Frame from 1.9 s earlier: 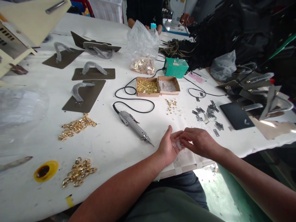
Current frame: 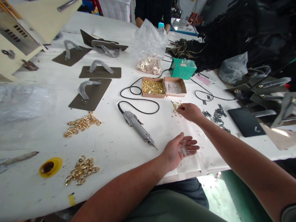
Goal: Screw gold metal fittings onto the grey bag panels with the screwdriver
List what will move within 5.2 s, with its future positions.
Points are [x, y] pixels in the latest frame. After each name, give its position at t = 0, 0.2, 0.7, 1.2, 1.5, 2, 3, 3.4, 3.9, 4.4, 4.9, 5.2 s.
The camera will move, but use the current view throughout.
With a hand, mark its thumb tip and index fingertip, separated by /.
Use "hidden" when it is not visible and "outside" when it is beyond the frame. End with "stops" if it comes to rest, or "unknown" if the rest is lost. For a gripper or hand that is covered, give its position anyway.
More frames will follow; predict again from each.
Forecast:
left hand: [183, 133]/[193, 139] [179, 131]/[192, 138] [175, 129]/[191, 137] [177, 130]/[191, 137] [178, 130]/[191, 138] [178, 130]/[192, 138] [174, 128]/[191, 135] [175, 129]/[192, 136] [178, 130]/[192, 137] stops
right hand: [179, 111]/[179, 112] [184, 110]/[183, 112] [187, 141]/[183, 141] [179, 113]/[180, 116] [176, 111]/[177, 114] [176, 112]/[177, 113] [187, 146]/[181, 147] [188, 137]/[187, 138] [179, 114]/[179, 117] [178, 114]/[179, 117] [179, 112]/[178, 115] [178, 111]/[178, 115]

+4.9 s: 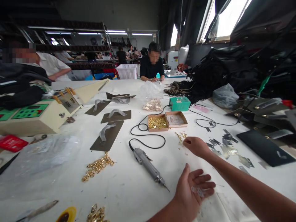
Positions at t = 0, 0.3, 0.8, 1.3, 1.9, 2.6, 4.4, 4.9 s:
right hand: [185, 142]/[185, 146] [184, 141]/[185, 145] [182, 147]/[183, 149] [182, 146]/[184, 149] [198, 183]/[195, 186] [190, 139]/[190, 141] unknown

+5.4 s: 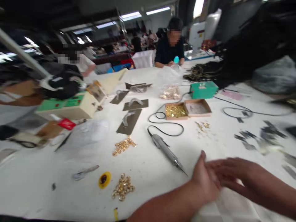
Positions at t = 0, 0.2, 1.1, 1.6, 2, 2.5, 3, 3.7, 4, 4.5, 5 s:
left hand: [201, 153]/[229, 163] [204, 150]/[228, 159] [210, 151]/[231, 160] [212, 152]/[231, 162] [212, 153]/[231, 162] [212, 153]/[230, 163] [212, 153]/[231, 163] [207, 151]/[229, 160] [204, 150]/[231, 159] [205, 150]/[229, 160] [215, 156]/[229, 162]
right hand: [223, 184]/[212, 174] [225, 182]/[220, 179] [225, 158]/[227, 162] [221, 132]/[223, 136] [213, 127]/[215, 130] [206, 128]/[209, 132] [205, 128]/[208, 130] [213, 138]/[214, 141] [224, 170]/[220, 170] [222, 167]/[228, 171] [222, 158]/[224, 160]

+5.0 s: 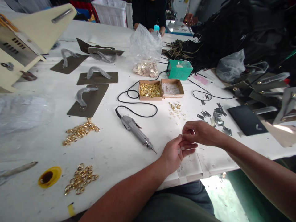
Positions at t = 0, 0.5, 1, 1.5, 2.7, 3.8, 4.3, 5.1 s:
grey bag panel with wrapped handle: [88, 100] [88, 100] [88, 100] [88, 100] [88, 100] [88, 100] [89, 105] outside
left hand: [181, 135]/[191, 139] [183, 138]/[190, 143] [184, 138]/[191, 143] [184, 138]/[192, 144] [191, 64]/[186, 70] outside unknown
right hand: [185, 136]/[187, 138] [182, 122]/[185, 125] [174, 112]/[174, 114] [174, 111]/[174, 113] [206, 144]/[199, 146] [126, 195]/[129, 190] [65, 115]/[72, 108] outside

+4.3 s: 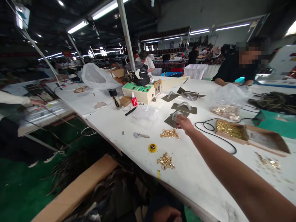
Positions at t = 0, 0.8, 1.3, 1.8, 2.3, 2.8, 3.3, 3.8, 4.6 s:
grey bag panel with wrapped handle: [176, 118] [157, 191] [157, 210] [161, 211] [167, 207] [178, 209] [182, 206] [185, 205] [190, 199]
small gold metal fitting: hidden hidden hidden [167, 154] [172, 198] [189, 210] [200, 218] [199, 218] hidden
right hand: [175, 118]/[176, 116] [170, 213]/[172, 217] [170, 155]/[166, 152] [167, 154]/[167, 154] [174, 203]/[175, 202] [193, 215]/[194, 217] outside outside outside/[199, 215]

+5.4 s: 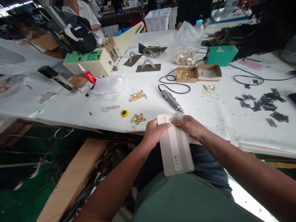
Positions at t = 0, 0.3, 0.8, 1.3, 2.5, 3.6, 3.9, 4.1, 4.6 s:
right hand: [172, 122]/[171, 125] [172, 124]/[174, 126] [174, 125]/[176, 125] [174, 122]/[176, 123] [240, 103]/[240, 103] [225, 101]/[225, 102] [224, 102]/[225, 104] [225, 103]/[227, 104] [216, 104]/[216, 105]

